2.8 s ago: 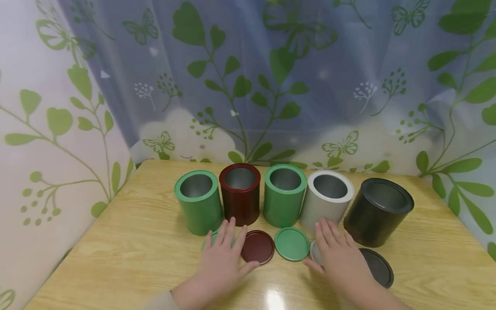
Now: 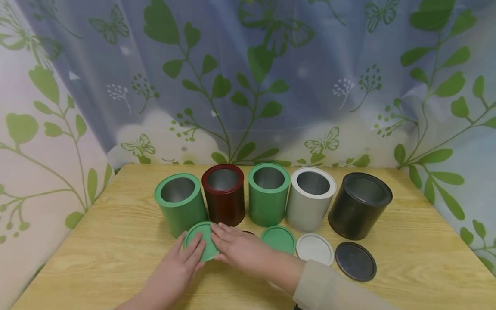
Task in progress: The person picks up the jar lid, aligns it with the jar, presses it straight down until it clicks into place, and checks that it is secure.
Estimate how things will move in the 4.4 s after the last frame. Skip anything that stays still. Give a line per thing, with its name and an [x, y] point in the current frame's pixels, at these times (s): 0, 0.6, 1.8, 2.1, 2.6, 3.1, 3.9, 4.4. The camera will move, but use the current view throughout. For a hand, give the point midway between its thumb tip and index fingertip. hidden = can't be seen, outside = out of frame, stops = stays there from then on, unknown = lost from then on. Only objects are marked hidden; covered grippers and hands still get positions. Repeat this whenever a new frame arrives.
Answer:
green jar lid: [202, 241] [197, 224] [183, 199] [179, 194] [176, 189] stops
left hand: [209, 246] [204, 231] [191, 207] [186, 202] [183, 196] stops
right hand: [216, 241] [213, 226] [199, 202] [193, 197] [190, 190] stops

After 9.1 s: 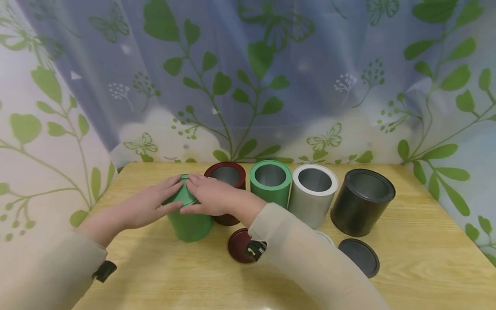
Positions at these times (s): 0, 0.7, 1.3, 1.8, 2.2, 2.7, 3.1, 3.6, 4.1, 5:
left hand: [188, 190] [189, 200] [189, 203] [188, 203] [189, 203] [184, 204] [184, 204] [184, 205] [181, 205] [178, 217]
right hand: [187, 193] [188, 197] [191, 199] [191, 197] [192, 198] [189, 198] [187, 198] [188, 202] [189, 202] [192, 201]

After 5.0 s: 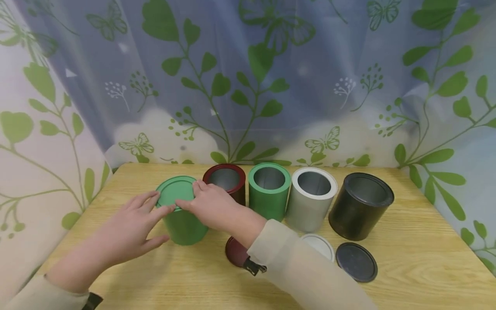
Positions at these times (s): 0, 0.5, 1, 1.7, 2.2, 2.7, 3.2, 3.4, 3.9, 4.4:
left hand: [175, 220] [182, 205] [192, 203] [192, 206] [193, 205] [193, 204] [197, 199] [197, 198] [192, 203] [182, 216]

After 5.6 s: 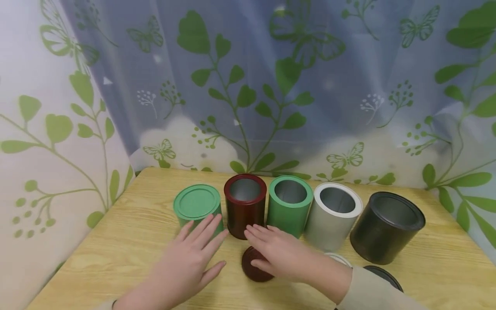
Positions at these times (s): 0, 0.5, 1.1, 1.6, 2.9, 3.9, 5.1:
dark red jar lid: [258, 263] [258, 263] [261, 262] [259, 261] [257, 230] [250, 191] [249, 189]
left hand: [228, 243] [245, 259] [255, 260] [255, 262] [251, 232] [246, 195] [244, 190]
right hand: [249, 242] [264, 253] [266, 260] [262, 259] [263, 231] [254, 193] [251, 188]

